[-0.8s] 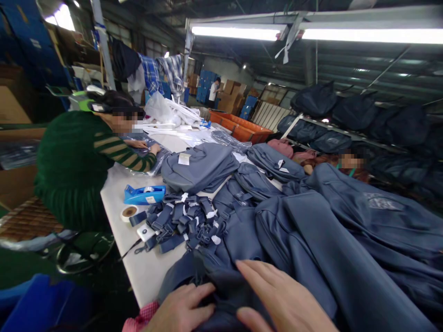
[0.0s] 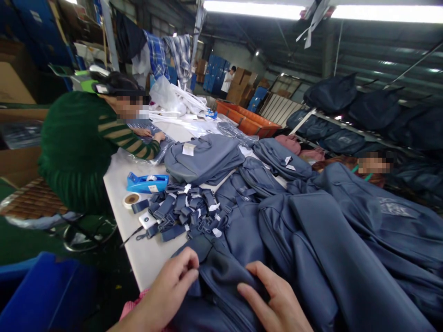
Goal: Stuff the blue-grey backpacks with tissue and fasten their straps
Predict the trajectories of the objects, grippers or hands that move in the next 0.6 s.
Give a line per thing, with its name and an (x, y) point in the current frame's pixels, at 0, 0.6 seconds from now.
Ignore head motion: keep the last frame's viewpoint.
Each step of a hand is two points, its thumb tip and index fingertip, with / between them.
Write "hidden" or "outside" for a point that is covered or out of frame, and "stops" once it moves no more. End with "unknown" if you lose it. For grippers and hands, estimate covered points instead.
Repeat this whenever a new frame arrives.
blue-grey backpack: (218, 290) (195, 288)
left hand: (197, 272)/(195, 275) (187, 251)/(182, 250)
right hand: (241, 281)/(242, 278) (205, 296)/(209, 293)

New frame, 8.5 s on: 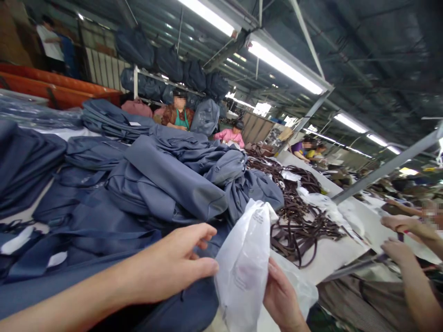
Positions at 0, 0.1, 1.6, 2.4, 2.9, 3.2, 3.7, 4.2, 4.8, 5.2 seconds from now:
white translucent printed bag: (244, 267) (240, 261) (213, 226) (219, 210) (179, 213) (186, 215) (193, 229) (212, 236) (220, 233) (213, 230)
left hand: (223, 276)/(224, 235) (229, 271)/(230, 236) (182, 187)/(182, 200) (170, 179)/(165, 175) unknown
right hand: (264, 263)/(254, 254) (259, 256)/(249, 250) (222, 208)/(223, 198) (220, 163)/(223, 167) (209, 228)/(208, 225) (219, 208)/(222, 215) (222, 208)/(223, 216) (226, 215)/(228, 228) (232, 218)/(230, 230) (224, 212)/(224, 222)

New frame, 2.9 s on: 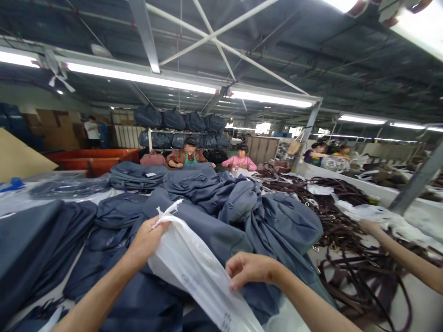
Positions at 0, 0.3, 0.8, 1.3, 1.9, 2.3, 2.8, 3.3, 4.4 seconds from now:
white translucent printed bag: (197, 272) (204, 274) (214, 293) (237, 301) (244, 296) (236, 292) (234, 286) (221, 272) (205, 284)
right hand: (231, 290)/(231, 283) (238, 259)/(245, 267) (240, 259)/(245, 269) (246, 268)/(254, 286) (253, 273)/(257, 288) (243, 265)/(248, 277) (241, 254)/(248, 268) (239, 292)/(229, 289) (222, 292)/(235, 312)

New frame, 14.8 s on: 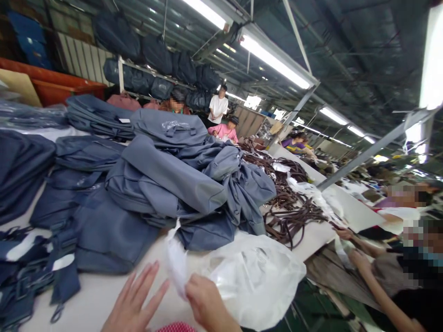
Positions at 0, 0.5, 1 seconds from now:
white translucent printed bag: (177, 263) (175, 305) (156, 283)
right hand: (186, 292)/(186, 298) (217, 308)/(211, 303) (227, 260)/(229, 260)

